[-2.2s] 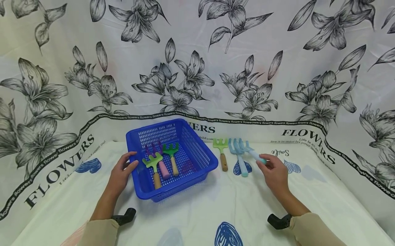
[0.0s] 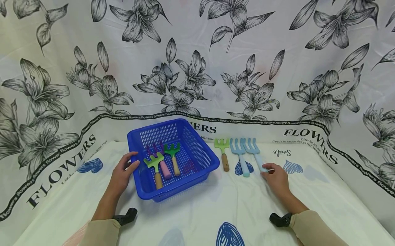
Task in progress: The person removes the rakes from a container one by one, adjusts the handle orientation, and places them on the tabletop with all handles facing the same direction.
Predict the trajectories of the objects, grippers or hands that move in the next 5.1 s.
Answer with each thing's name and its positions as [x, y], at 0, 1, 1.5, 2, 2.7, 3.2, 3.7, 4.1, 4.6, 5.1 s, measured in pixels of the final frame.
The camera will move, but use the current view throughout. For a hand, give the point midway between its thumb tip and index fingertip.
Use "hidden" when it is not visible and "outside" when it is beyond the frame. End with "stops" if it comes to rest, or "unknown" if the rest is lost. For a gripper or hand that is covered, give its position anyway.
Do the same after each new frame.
right hand: [259, 170] [258, 158] [241, 150] [219, 151] [192, 152] [183, 152] [171, 159] [165, 166] [166, 172] [167, 173]

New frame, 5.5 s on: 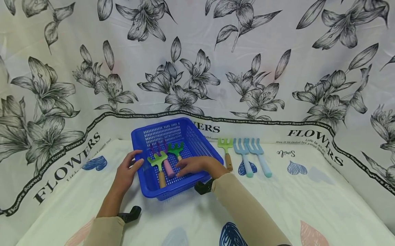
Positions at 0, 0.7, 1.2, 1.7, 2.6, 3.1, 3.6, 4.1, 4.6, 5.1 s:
dark green rake with wooden handle: [179, 156] [180, 155] [183, 156] [187, 154] [188, 149] [188, 144] [198, 138] [214, 135] [233, 139] [251, 147]
right hand: [171, 173] [173, 169] [177, 159] [181, 155] [187, 145] [191, 143] [205, 141] [224, 136] [244, 141] [262, 149]

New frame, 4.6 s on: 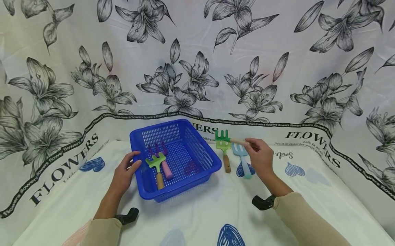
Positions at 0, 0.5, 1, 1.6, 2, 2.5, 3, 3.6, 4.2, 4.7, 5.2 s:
dark green rake with wooden handle: [231, 140] [250, 148] [261, 152] [268, 153] [272, 154] [274, 154] [274, 156] [272, 156] stops
right hand: [242, 142] [260, 150] [271, 154] [281, 156] [284, 157] [281, 160] [275, 165] [274, 167] [276, 166] [270, 158] [254, 155]

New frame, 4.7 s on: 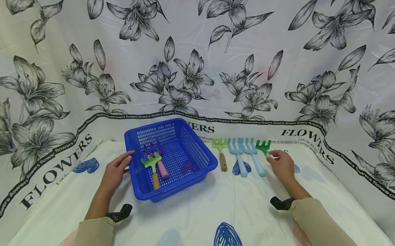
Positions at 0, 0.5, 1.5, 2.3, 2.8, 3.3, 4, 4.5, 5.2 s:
right hand: [266, 156] [249, 154] [219, 153] [197, 155] [181, 158] [171, 154] [155, 167] [155, 170] [157, 173]

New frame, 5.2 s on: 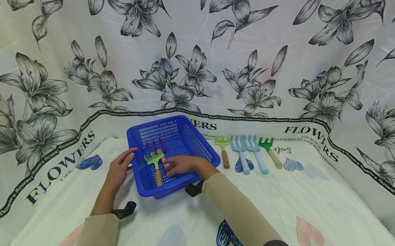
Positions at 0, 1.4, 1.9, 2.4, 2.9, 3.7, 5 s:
purple rake with pink handle: [162, 156] [167, 155] [170, 149] [171, 147] [177, 146] [192, 145] [226, 138]
right hand: [160, 170] [162, 163] [166, 150] [176, 142] [182, 138] [203, 138] [246, 132]

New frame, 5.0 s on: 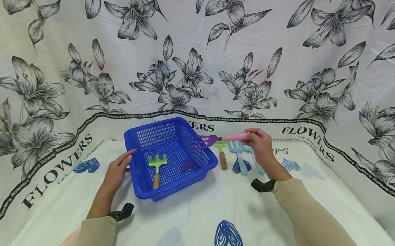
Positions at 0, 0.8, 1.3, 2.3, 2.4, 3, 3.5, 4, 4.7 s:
purple rake with pink handle: [223, 139] [242, 136] [258, 141] [280, 142] [282, 142] [292, 144] [291, 149] [288, 152] [287, 156]
right hand: [242, 133] [261, 132] [275, 135] [297, 134] [298, 135] [303, 141] [303, 151] [300, 162] [297, 169]

